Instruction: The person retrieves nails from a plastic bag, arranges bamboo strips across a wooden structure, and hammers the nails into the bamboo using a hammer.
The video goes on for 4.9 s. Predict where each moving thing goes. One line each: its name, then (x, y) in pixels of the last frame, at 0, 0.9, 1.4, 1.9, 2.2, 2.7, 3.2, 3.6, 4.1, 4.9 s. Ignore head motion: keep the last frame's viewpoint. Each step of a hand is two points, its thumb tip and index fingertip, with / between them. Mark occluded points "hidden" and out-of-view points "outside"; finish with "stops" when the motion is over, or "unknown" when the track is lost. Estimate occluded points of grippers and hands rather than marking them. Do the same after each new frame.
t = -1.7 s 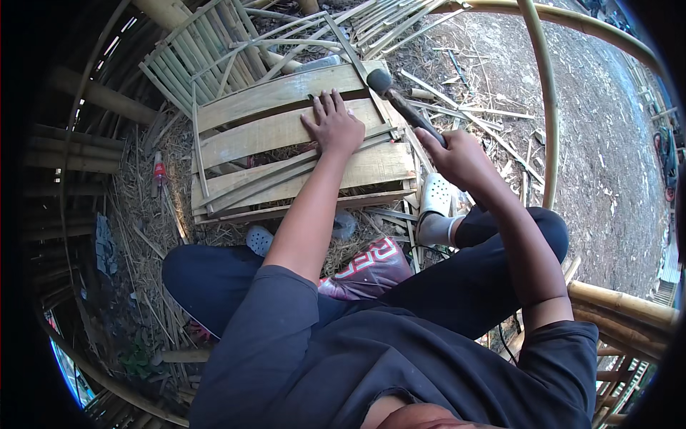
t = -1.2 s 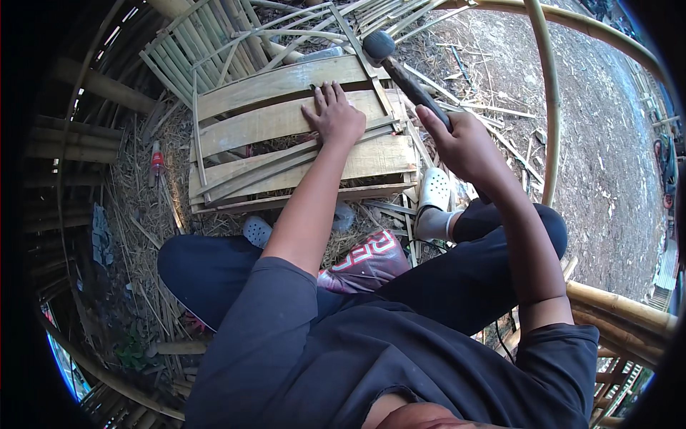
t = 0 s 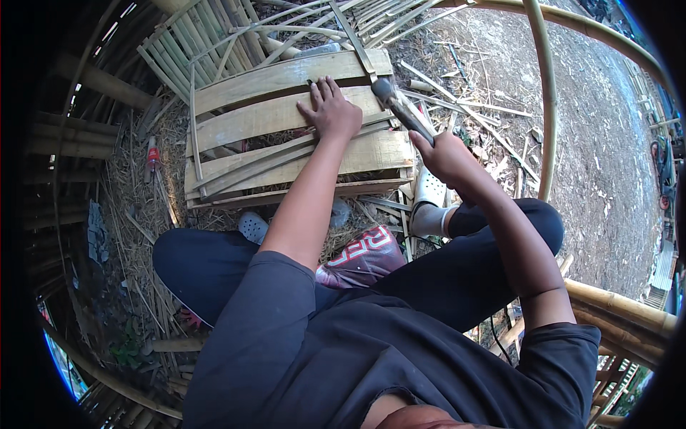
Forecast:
hammer: (407, 116) (402, 93) (412, 81) (410, 101) (401, 99) (459, 94) (476, 93) (452, 91) (385, 74) (293, 88)
bamboo strip frame: (287, 156) (287, 156) (287, 156) (287, 156) (287, 156) (287, 156) (285, 150) (283, 153) (288, 151) (267, 163)
right hand: (408, 128)/(432, 159) (418, 116)/(445, 154) (421, 112)/(444, 151) (418, 125)/(445, 161) (415, 126)/(440, 164) (440, 107)/(457, 144) (439, 96)/(455, 132) (422, 99)/(439, 135) (389, 93)/(410, 122) (331, 102)/(346, 101)

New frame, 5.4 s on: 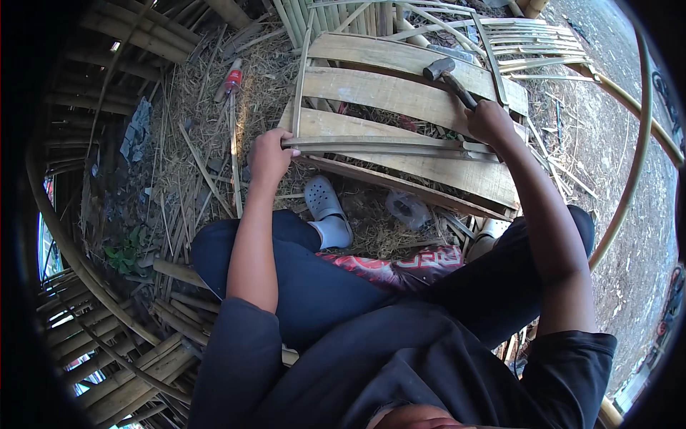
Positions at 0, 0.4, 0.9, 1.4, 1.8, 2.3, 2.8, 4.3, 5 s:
hammer: (458, 89) (463, 94) (452, 58) stops
clear plastic bag of nails: (407, 208) (407, 208) (407, 208) (397, 233) (413, 184) (437, 104) (439, 93) (432, 91) (433, 90)
bamboo strip frame: (390, 146) (397, 148) (399, 147) (423, 142) stops
left hand: (295, 152)/(288, 136) (289, 144)/(288, 130) (322, 145)/(322, 138) (361, 199)/(347, 194) (400, 188)/(394, 164) (425, 120)/(424, 108) (422, 108)/(424, 94) (427, 111)/(422, 100) (422, 109)/(416, 96)
right hand: (465, 112)/(478, 119) (447, 134)/(460, 133) (419, 229)/(421, 225) (401, 239)/(404, 234) (428, 178)/(430, 165) (459, 109)/(462, 98) (483, 106)/(462, 90) (452, 112)/(453, 106) (459, 102)/(464, 102)

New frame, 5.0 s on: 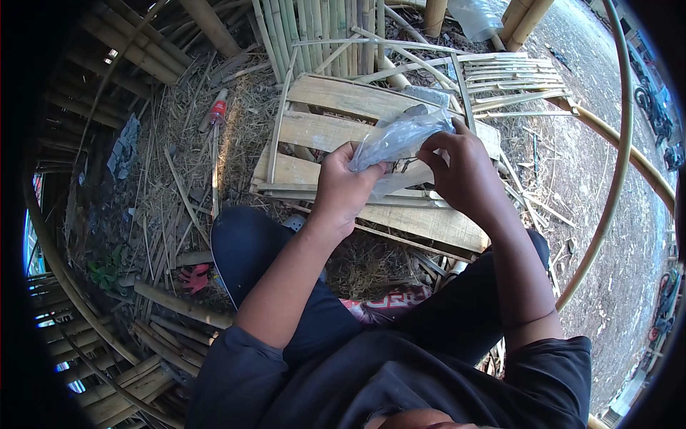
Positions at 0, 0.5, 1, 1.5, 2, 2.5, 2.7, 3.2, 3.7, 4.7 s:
clear plastic bag of nails: (400, 145) (400, 147) (403, 142) (381, 177) (369, 269) (374, 251) stops
small nail: hidden hidden hidden hidden hidden (406, 224) (390, 235) hidden hidden hidden
left hand: (387, 165)/(383, 150) (384, 166)/(382, 152) (389, 169)/(385, 155) (353, 189)/(352, 170) (348, 263)/(354, 250) (390, 249)/(388, 240) (393, 242)/(390, 236) (284, 166)/(279, 167) (288, 171)/(289, 175) (295, 187)/(299, 187)
right hand: (424, 157)/(429, 156) (428, 149)/(437, 160) (423, 145)/(430, 141) (419, 164)/(424, 161) (435, 179)/(439, 172) (408, 218)/(415, 216) (396, 231)/(399, 226) (475, 160)/(487, 165) (474, 176)/(486, 176) (490, 170)/(498, 171)

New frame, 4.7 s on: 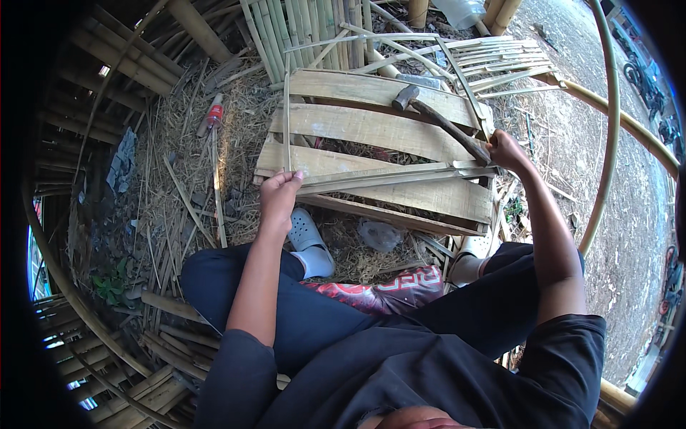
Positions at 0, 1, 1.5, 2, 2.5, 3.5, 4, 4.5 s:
hammer: (441, 122) (443, 115) (460, 100) (499, 111) (485, 124) (468, 89) (451, 67) (439, 71)
bamboo strip frame: (391, 176) (401, 184) (402, 184) (413, 184) (415, 180) (412, 185) (444, 164) (451, 155)
left hand: (299, 174)/(302, 175) (308, 191)/(302, 193) (313, 179)/(312, 182) (307, 160)/(308, 162) (298, 150)/(306, 155) (310, 193)/(311, 192) (385, 236)/(382, 236) (406, 250)/(405, 253)
right hand: (486, 146)/(494, 146) (465, 137)/(466, 132) (470, 127)/(479, 138) (504, 137)/(513, 143) (492, 149)/(502, 155) (487, 114)/(492, 113) (473, 80)/(477, 79) (463, 80)/(467, 78)

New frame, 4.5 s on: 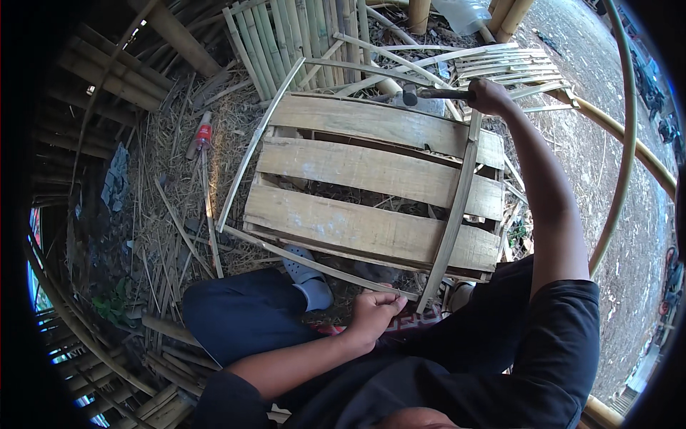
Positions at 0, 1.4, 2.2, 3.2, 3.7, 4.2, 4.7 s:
hammer: (444, 94) (380, 166) stops
bamboo strip frame: (457, 209) (455, 204) (460, 169) (464, 147) stops
left hand: (404, 301)/(403, 301) (234, 192)/(231, 191) (241, 208)/(239, 205) (280, 246)/(277, 243) (281, 245)/(278, 243) (301, 248)/(297, 242) (366, 285)/(364, 282)
right hand: (470, 102)/(474, 100) (436, 234)/(455, 242) (449, 197)/(463, 211) (475, 200)/(488, 200) (473, 200)/(480, 199) (469, 202)/(480, 200) (474, 193)/(477, 186)

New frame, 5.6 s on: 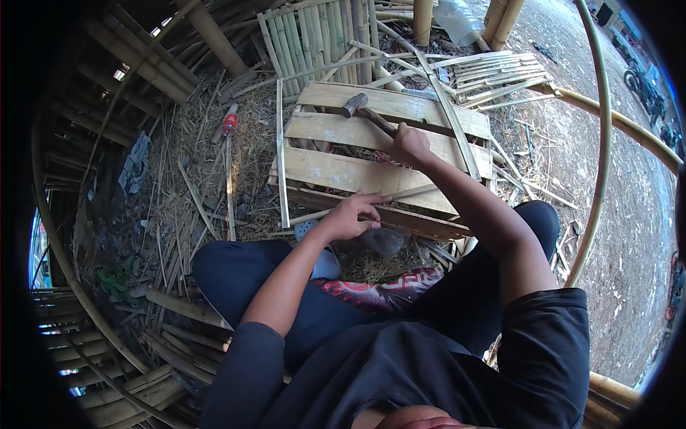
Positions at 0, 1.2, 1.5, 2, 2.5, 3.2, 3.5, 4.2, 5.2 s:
hammer: (378, 121) (516, 147) (491, 150) (477, 156) (491, 158) (482, 154) (482, 155) (478, 155) (540, 144)
left hand: (376, 227)/(375, 224) (378, 212)/(377, 209) (374, 220)/(374, 215) (374, 216)/(373, 210) (413, 186)/(412, 180) (455, 165)/(455, 156) (462, 175)/(468, 168) (459, 174)/(460, 169) (464, 179)/(461, 174)
right hand: (395, 152)/(398, 139) (491, 163)/(504, 181) (474, 174)/(486, 184) (465, 182)/(478, 191) (462, 183)/(473, 193) (460, 184)/(474, 193) (459, 184)/(470, 192) (458, 184)/(469, 189) (526, 168)/(531, 186)

